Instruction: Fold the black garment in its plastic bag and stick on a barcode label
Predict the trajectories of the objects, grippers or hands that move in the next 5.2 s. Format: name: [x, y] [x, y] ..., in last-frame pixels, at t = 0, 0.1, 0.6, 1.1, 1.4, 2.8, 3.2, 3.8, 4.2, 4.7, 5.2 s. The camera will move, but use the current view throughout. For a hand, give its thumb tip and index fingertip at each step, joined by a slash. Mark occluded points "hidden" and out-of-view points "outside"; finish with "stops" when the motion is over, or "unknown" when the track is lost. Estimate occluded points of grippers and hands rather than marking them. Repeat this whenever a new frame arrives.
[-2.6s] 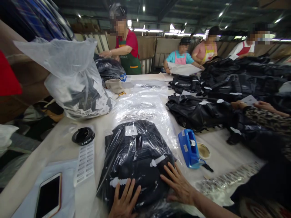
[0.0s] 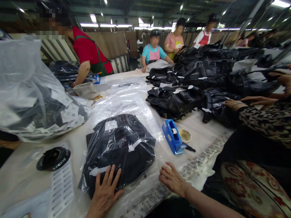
black garment in clear plastic bag: [119, 153] [119, 152] [119, 150] [120, 147] [120, 147] [120, 142] [118, 151] stops
left hand: [121, 186]/[120, 170] [121, 186]/[120, 170] [135, 184]/[133, 171] [140, 168]/[139, 174] [140, 168]/[138, 172] unknown
right hand: [162, 177]/[159, 179] [157, 174]/[157, 176] [151, 163]/[153, 164] [166, 153]/[164, 155] [168, 151]/[165, 151] [188, 156]/[186, 159] [188, 161]/[190, 166] [149, 162]/[148, 165] [146, 161]/[145, 158] [146, 165]/[145, 167] [147, 172]/[139, 168]

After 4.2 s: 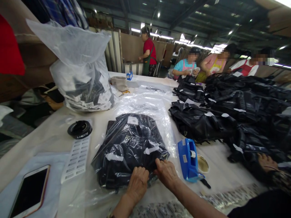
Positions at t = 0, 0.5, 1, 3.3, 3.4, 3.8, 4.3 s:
left hand: [145, 174]/[147, 179] [146, 174]/[147, 179] [107, 195]/[109, 201] [98, 187]/[102, 187] [98, 188]/[102, 187] [100, 187]/[103, 186] [100, 186]/[103, 185]
right hand: [156, 170]/[156, 167] [157, 174]/[155, 177] [154, 182]/[148, 174] unknown

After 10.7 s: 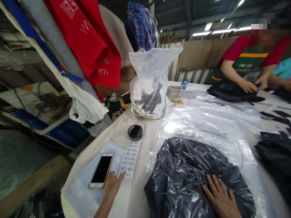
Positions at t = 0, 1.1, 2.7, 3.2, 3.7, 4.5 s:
black garment in clear plastic bag: [196, 185] [174, 166] [200, 192] [204, 185] [202, 182] [196, 179]
small white barcode label: hidden [123, 164] hidden hidden hidden [197, 164]
left hand: [123, 171]/[115, 171] [125, 168]/[129, 165] unknown
right hand: [213, 198]/[201, 186] [125, 167]/[125, 163] [174, 203]/[177, 189] [189, 192]/[190, 185] [188, 191]/[185, 176] [187, 187]/[180, 174]

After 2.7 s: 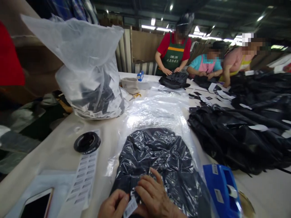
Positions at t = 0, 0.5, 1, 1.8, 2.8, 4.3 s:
black garment in clear plastic bag: [157, 179] [161, 168] [160, 164] [157, 163] [158, 163] [156, 169]
right hand: [132, 212]/[136, 191] [148, 185]/[150, 176] [149, 182]/[145, 168] [150, 176]/[143, 167] [149, 176]/[144, 167] [158, 159]/[157, 151]

